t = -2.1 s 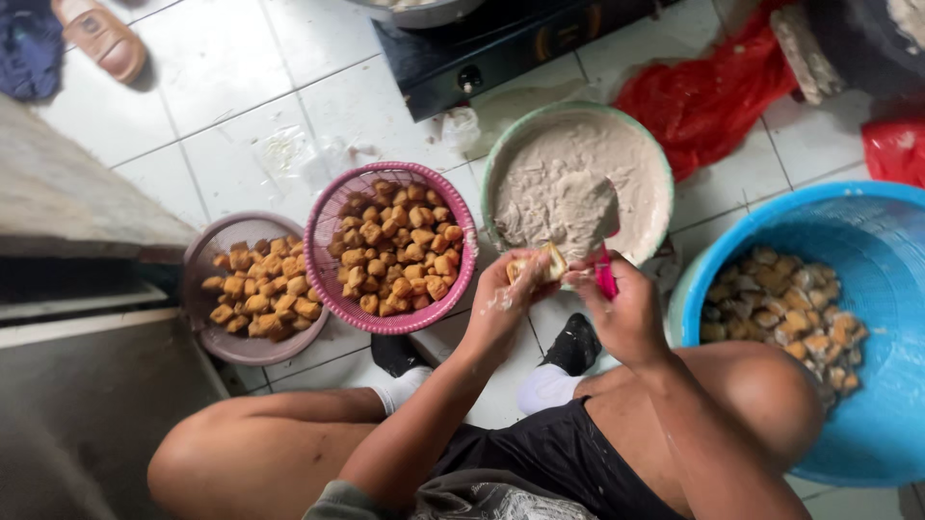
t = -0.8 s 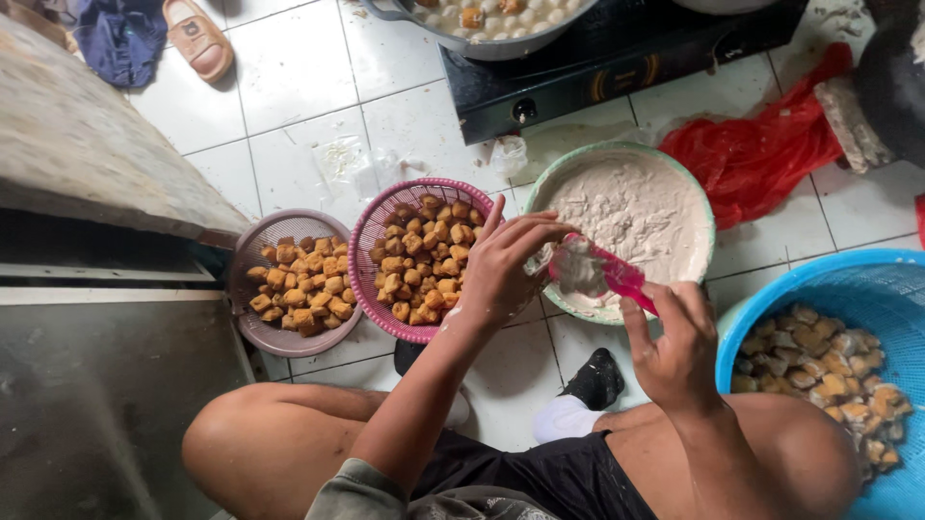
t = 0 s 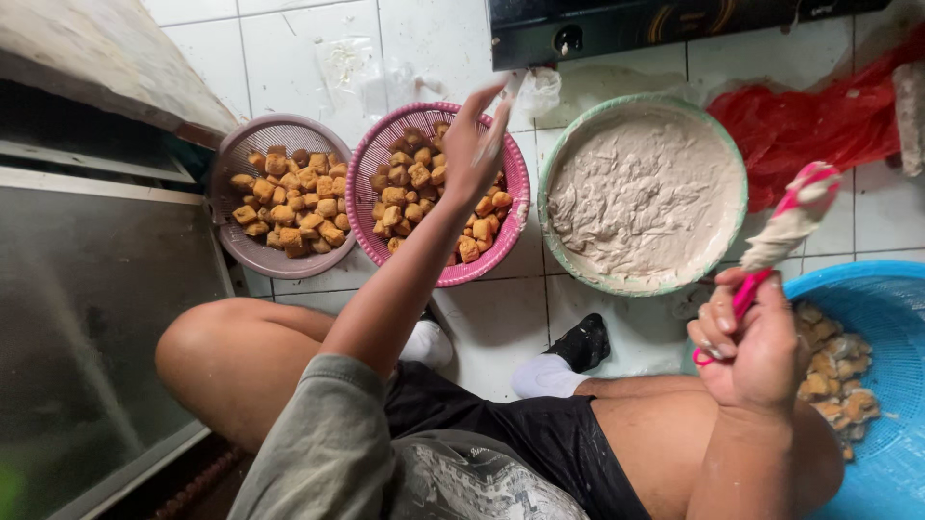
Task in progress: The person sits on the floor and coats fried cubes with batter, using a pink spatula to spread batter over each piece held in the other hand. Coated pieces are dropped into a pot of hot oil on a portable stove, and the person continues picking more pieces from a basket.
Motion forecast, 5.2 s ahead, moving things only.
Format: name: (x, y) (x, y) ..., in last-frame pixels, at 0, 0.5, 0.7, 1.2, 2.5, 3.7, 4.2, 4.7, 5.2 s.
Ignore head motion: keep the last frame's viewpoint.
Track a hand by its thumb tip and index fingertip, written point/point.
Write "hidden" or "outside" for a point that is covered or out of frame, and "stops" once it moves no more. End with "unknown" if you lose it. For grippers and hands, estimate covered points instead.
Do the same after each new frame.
pink spatula: (773, 248) (775, 241) (771, 246) (679, 241) (685, 254) (660, 269) (691, 235) (629, 240) (589, 262)
fried tofu cube: hidden hidden hidden (594, 264) (597, 296) (593, 246) (562, 22) hidden hidden
left hand: (504, 106)/(499, 88) (458, 230)/(450, 206) (459, 258)/(450, 234) (576, 263)/(597, 256) (606, 293)/(615, 293) (597, 267)/(591, 233) (574, 86)/(559, 53) (465, 228)/(458, 194) (454, 244)/(446, 230)
right hand: (774, 275)/(729, 283) (780, 264)/(738, 266) (770, 267)/(733, 270) (629, 292)/(633, 280) (627, 304)/(635, 297) (662, 291)/(673, 282) (692, 270)/(678, 266) (644, 277)/(644, 269) (602, 290)/(599, 277)

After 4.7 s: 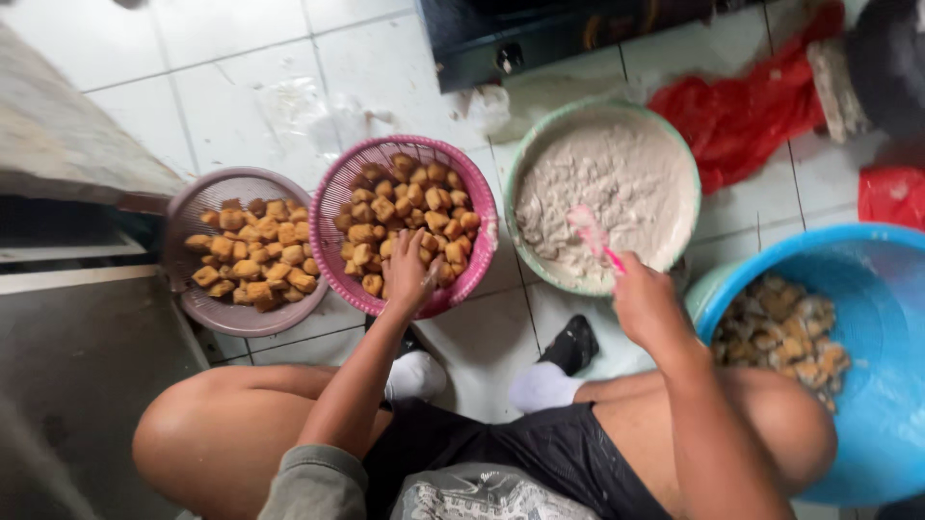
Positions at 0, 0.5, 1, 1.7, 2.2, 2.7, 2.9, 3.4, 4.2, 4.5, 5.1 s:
pink spatula: (600, 243) (564, 266) (623, 229) (758, 186) (736, 189) (672, 234) (689, 209) (707, 206) (732, 204) (754, 215) (737, 215)
fried tofu cube: hidden (421, 260) (479, 237) (687, 228) (686, 231) (630, 194) (655, 182) (626, 198) outside hidden hidden
left hand: (438, 253)/(425, 220) (429, 270)/(420, 258) (485, 228)/(482, 220) (668, 204)/(686, 218) (669, 234)/(680, 219) (631, 201)/(628, 187) (643, 217)/(648, 164) (631, 233)/(625, 160) (472, 18)/(444, 27) (438, 209)/(412, 162) (438, 201)/(424, 170)
right hand: (621, 277)/(618, 269) (581, 292)/(576, 279) (626, 261)/(622, 252) (688, 249)/(708, 215) (686, 246)/(685, 235) (704, 252)/(660, 266) (716, 246)/(693, 239) (721, 249)/(741, 231) (745, 234)/(693, 242) (773, 243)/(711, 264) (758, 235)/(700, 262)

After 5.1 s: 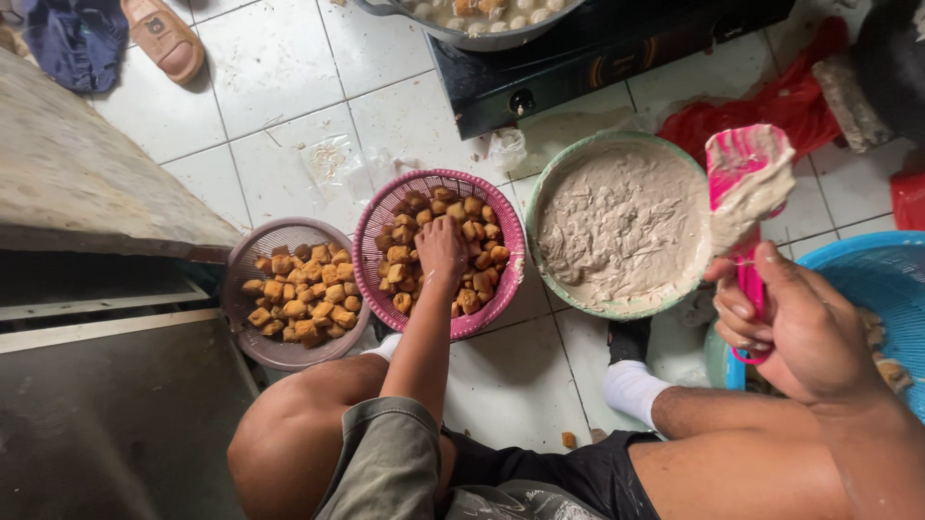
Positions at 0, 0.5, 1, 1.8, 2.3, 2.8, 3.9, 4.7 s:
pink spatula: (746, 231) (713, 247) (741, 211) (675, 228) (714, 229) (705, 251) (603, 296) (736, 246)
fried tofu cube: hidden (558, 202) (700, 247) (642, 252) (642, 218) (508, 177) hidden hidden
left hand: (464, 236)/(450, 209) (558, 213)/(549, 197) (673, 276)/(666, 251) (649, 258)/(650, 233) (638, 267)/(623, 195) (515, 171)/(503, 169) (440, 287)/(438, 260) (668, 297)/(662, 278)
right hand: (768, 249)/(715, 278) (726, 276)/(702, 297) (696, 266)/(696, 260) (705, 272)/(679, 272) (732, 269)/(754, 250) (734, 294)/(750, 276) (617, 306)/(600, 297) (712, 289)/(722, 274)

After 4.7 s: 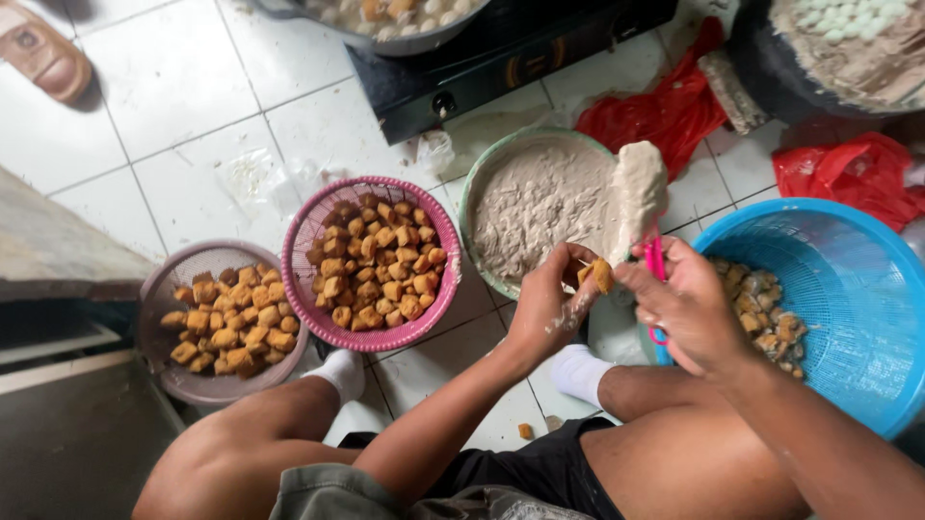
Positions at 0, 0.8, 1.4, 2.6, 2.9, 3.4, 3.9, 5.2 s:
pink spatula: (645, 224) (678, 199) (625, 230) (592, 244) (636, 209) (666, 205) stops
fried tofu cube: (598, 274) (611, 263) (547, 222) (521, 234) (507, 199) hidden hidden hidden
left hand: (594, 279)/(587, 262) (609, 260)/(611, 260) (557, 214)/(549, 198) (517, 225)/(519, 195) (521, 216)/(515, 205) (384, 90)/(338, 85) (372, 267)/(347, 234) (587, 263)/(585, 256)
right hand: (628, 266)/(636, 252) (633, 262)/(645, 244) (648, 257)/(620, 278) (629, 269)/(634, 253) (657, 241)/(628, 247) (683, 231)/(642, 244) (673, 228)/(643, 244) (637, 258)/(628, 254)

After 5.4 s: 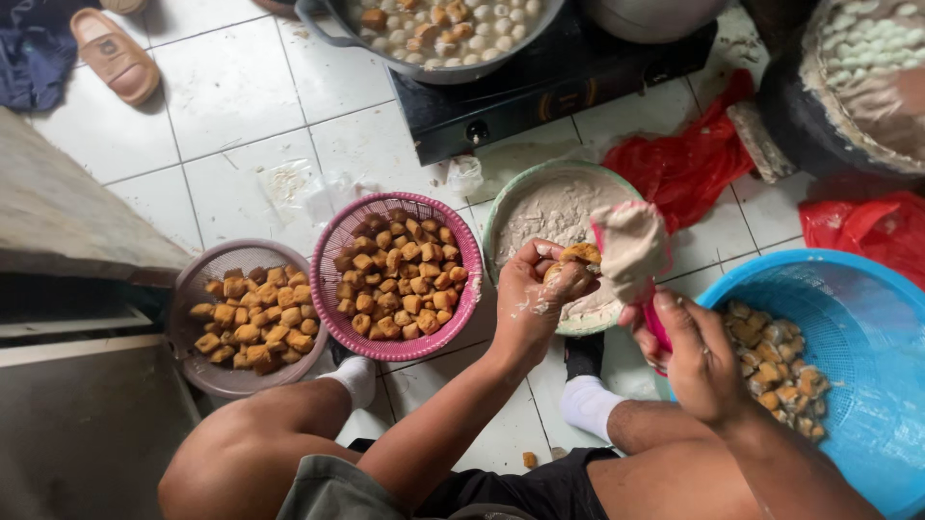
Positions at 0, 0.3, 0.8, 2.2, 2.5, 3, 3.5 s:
pink spatula: (639, 274) (634, 265) (663, 247) (586, 280) (554, 314) (589, 265) (662, 231)
fried tofu cube: (578, 259) (599, 266) (600, 256) hidden hidden hidden hidden
fried tofu cube: hidden hidden hidden hidden hidden (503, 245) (619, 280)
left hand: (579, 266)/(567, 258) (611, 297)/(598, 243) (600, 292)/(591, 221) (418, 304)/(407, 277) (413, 303)/(411, 287) (503, 257)/(494, 248) (602, 275)/(604, 269)
right hand: (666, 292)/(628, 315) (659, 295)/(630, 303) (672, 283)/(690, 269) (613, 296)/(613, 293) (563, 319)/(559, 316) (592, 299)/(593, 306) (638, 289)/(637, 279)

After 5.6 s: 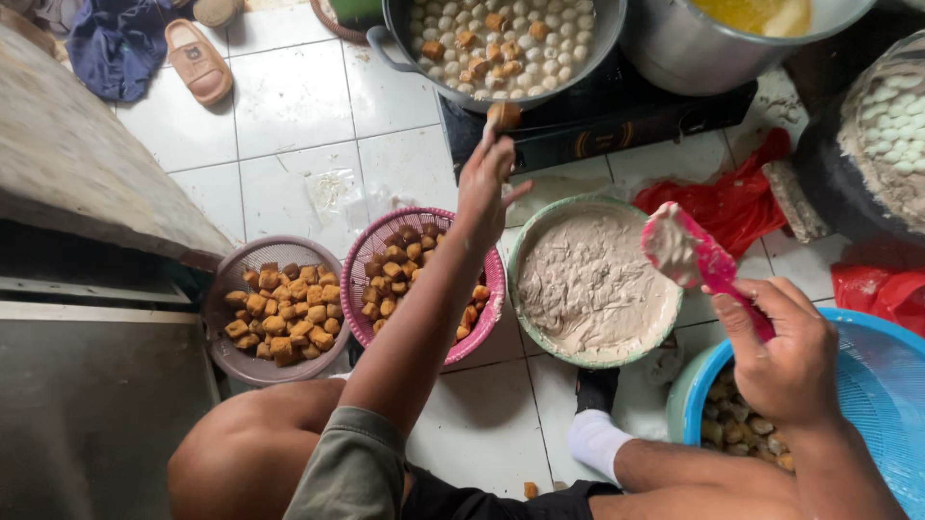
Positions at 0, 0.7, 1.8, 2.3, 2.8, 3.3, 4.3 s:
pink spatula: (705, 263) (595, 338) (687, 286) (681, 285) (674, 280) (681, 277) (669, 275)
fried tofu cube: hidden hidden (478, 291) (640, 309) (633, 313) (641, 323) (617, 275)
left hand: (511, 163)/(502, 140) (437, 337)/(434, 318) (479, 283)/(479, 276) (629, 307)/(643, 294) (639, 318)/(627, 309) (623, 330)/(630, 314) (606, 312)/(601, 262)
right hand: (720, 298)/(726, 288) (624, 343)/(623, 344) (680, 311)/(673, 321) (639, 328)/(647, 314) (643, 331)/(657, 318) (649, 319)/(652, 310) (677, 304)/(681, 299)

